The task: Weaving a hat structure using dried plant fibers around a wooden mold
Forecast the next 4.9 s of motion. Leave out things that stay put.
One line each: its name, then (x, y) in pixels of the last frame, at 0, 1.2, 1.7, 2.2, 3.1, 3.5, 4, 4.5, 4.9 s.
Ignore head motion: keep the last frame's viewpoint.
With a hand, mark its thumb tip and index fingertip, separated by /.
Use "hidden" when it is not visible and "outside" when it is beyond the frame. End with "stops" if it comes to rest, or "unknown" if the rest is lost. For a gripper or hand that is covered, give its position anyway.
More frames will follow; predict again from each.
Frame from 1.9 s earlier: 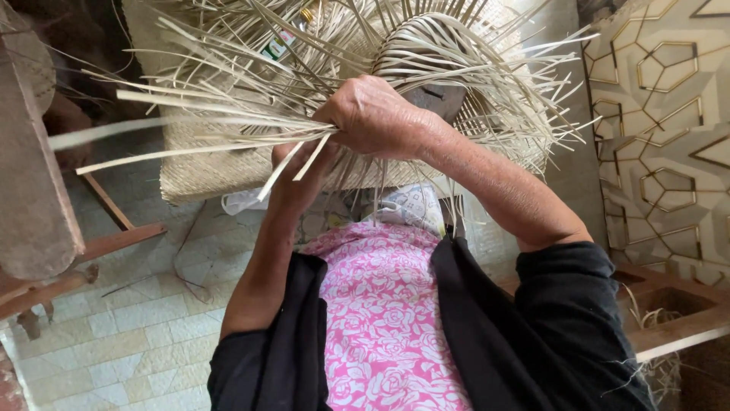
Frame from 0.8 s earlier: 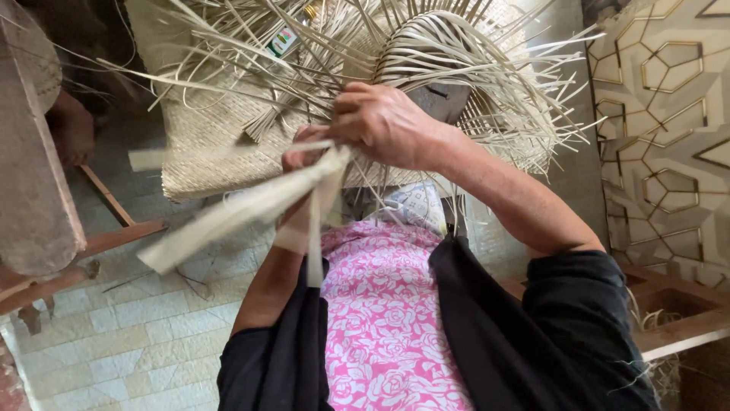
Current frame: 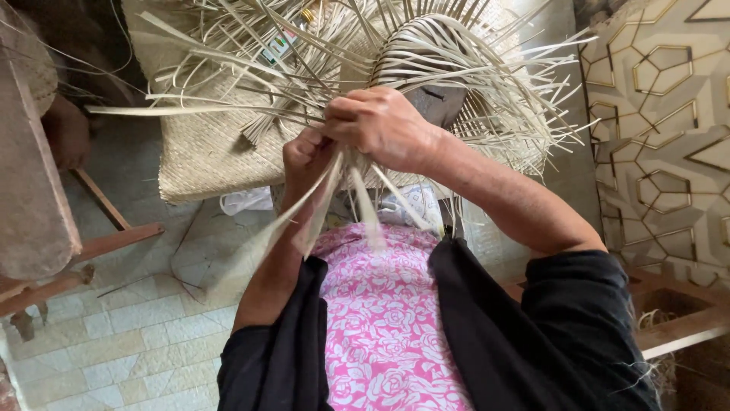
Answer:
left hand: (346, 139)/(341, 150) (353, 144)/(345, 156) (346, 137)/(347, 140) (353, 132)/(342, 148) (346, 134)/(342, 131) (362, 133)/(338, 131) (358, 121)/(353, 123) stops
right hand: (324, 131)/(333, 135) (336, 134)/(348, 135) (341, 145)/(351, 141) (330, 114)/(349, 119) (373, 134)/(370, 136) (334, 115)/(355, 112) (370, 138)/(361, 137) (344, 103)/(357, 108) (350, 77)/(365, 85)

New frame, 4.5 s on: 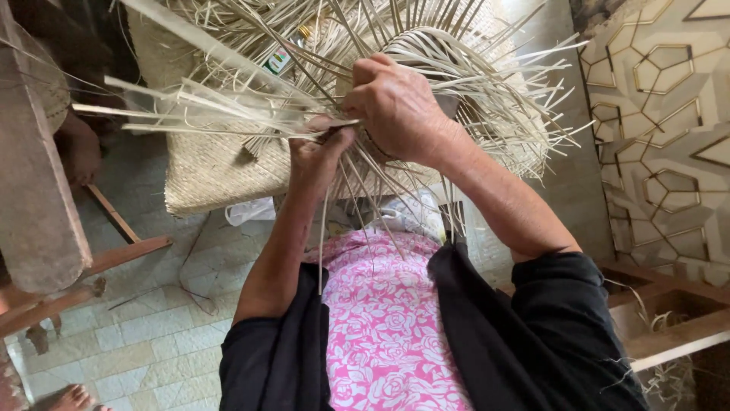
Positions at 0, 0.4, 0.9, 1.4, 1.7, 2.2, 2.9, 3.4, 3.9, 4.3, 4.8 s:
left hand: (353, 135)/(351, 131) (353, 133)/(349, 133) (350, 124)/(344, 129) (357, 130)/(353, 126) (355, 128)/(351, 118) (356, 122)/(337, 140) (363, 130)/(354, 126) (363, 129)/(348, 128) (329, 125)/(350, 122) (357, 120)/(346, 112) (356, 116)/(348, 121)
right hand: (339, 114)/(352, 118) (343, 89)/(358, 96) (364, 146)/(364, 147) (335, 108)/(354, 115) (341, 107)/(352, 112) (361, 107)/(369, 116) (403, 120)/(399, 118) (366, 114)/(352, 127) (346, 119)/(363, 119) (349, 124)/(345, 117) (359, 141)/(360, 145)

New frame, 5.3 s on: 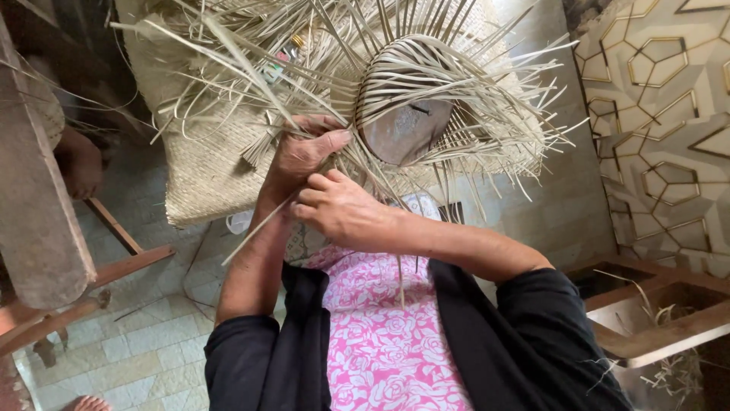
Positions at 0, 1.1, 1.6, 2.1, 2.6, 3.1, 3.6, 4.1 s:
left hand: (354, 131)/(344, 126) (336, 164)/(334, 153) (330, 155)/(329, 156) (334, 155)/(329, 159) (328, 155)/(328, 159) (335, 154)/(329, 152) (326, 153)/(330, 153) (341, 148)/(336, 146)
right hand: (308, 211)/(297, 206) (359, 134)/(352, 120) (309, 159)/(321, 157) (328, 174)/(334, 166) (315, 154)/(325, 156) (303, 155)/(317, 147) (320, 157)/(327, 155) (335, 153)/(337, 151)

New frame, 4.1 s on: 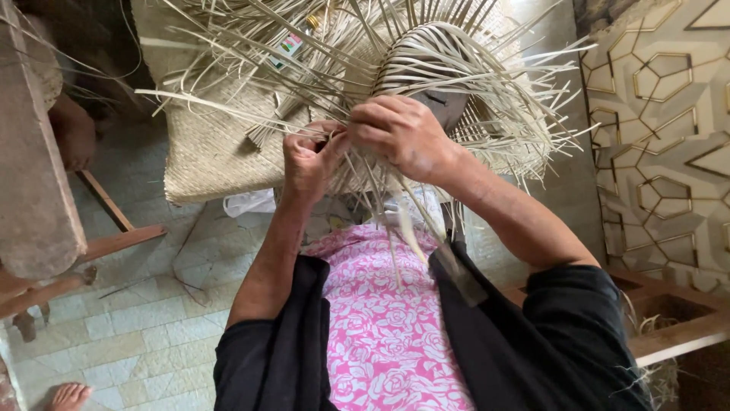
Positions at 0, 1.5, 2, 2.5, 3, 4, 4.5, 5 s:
left hand: (352, 135)/(347, 132) (358, 120)/(354, 119) (367, 121)/(363, 120) (355, 117)/(354, 119) (356, 117)/(350, 113) (363, 117)/(358, 113) (354, 118)/(346, 117) (362, 111)/(359, 109)
right hand: (349, 137)/(351, 136) (363, 130)/(358, 129) (338, 115)/(338, 116) (362, 133)/(359, 132) (367, 115)/(357, 107) (355, 90)/(358, 98) (352, 129)/(357, 127) (371, 117)/(368, 122)

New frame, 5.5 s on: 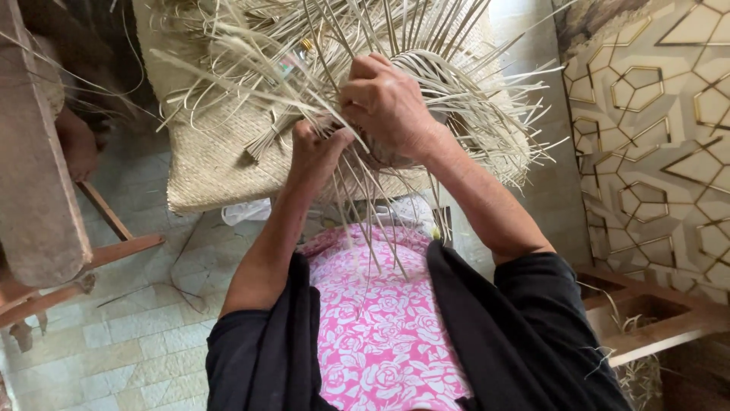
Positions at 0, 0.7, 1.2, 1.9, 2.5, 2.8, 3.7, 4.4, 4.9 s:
left hand: (352, 134)/(338, 139) (353, 126)/(345, 132) (357, 132)/(350, 129) (362, 128)/(357, 125) (312, 89)/(308, 89) (288, 124)/(294, 100) (258, 148)/(263, 137) (322, 105)/(297, 87) (299, 89)/(295, 85)
right hand: (335, 107)/(350, 107) (360, 143)/(376, 145) (384, 127)/(385, 130) (346, 107)/(334, 122) (353, 231)/(374, 220) (357, 225)/(377, 219) (367, 211)/(366, 206) (365, 235)/(369, 227) (382, 163)/(370, 155)

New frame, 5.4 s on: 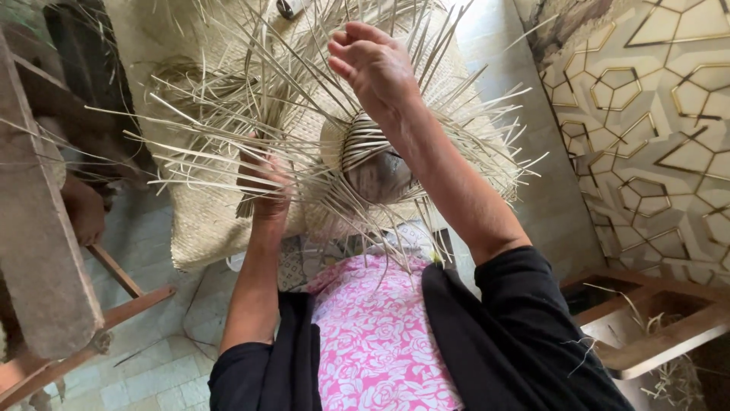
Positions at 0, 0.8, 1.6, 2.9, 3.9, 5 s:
single dried fiber strip: (310, 66) (342, 54) (411, 62) hidden (270, 269) (289, 255)
left hand: (265, 154)/(251, 137) (269, 155)/(255, 135) (265, 157)/(246, 137) (287, 192)/(286, 168) (347, 259)/(353, 255) (356, 248)/(364, 235)
right hand: (340, 52)/(343, 25) outside (498, 34)/(490, 30) (654, 131)/(636, 128) (358, 256)/(363, 261) (373, 236)/(375, 251)

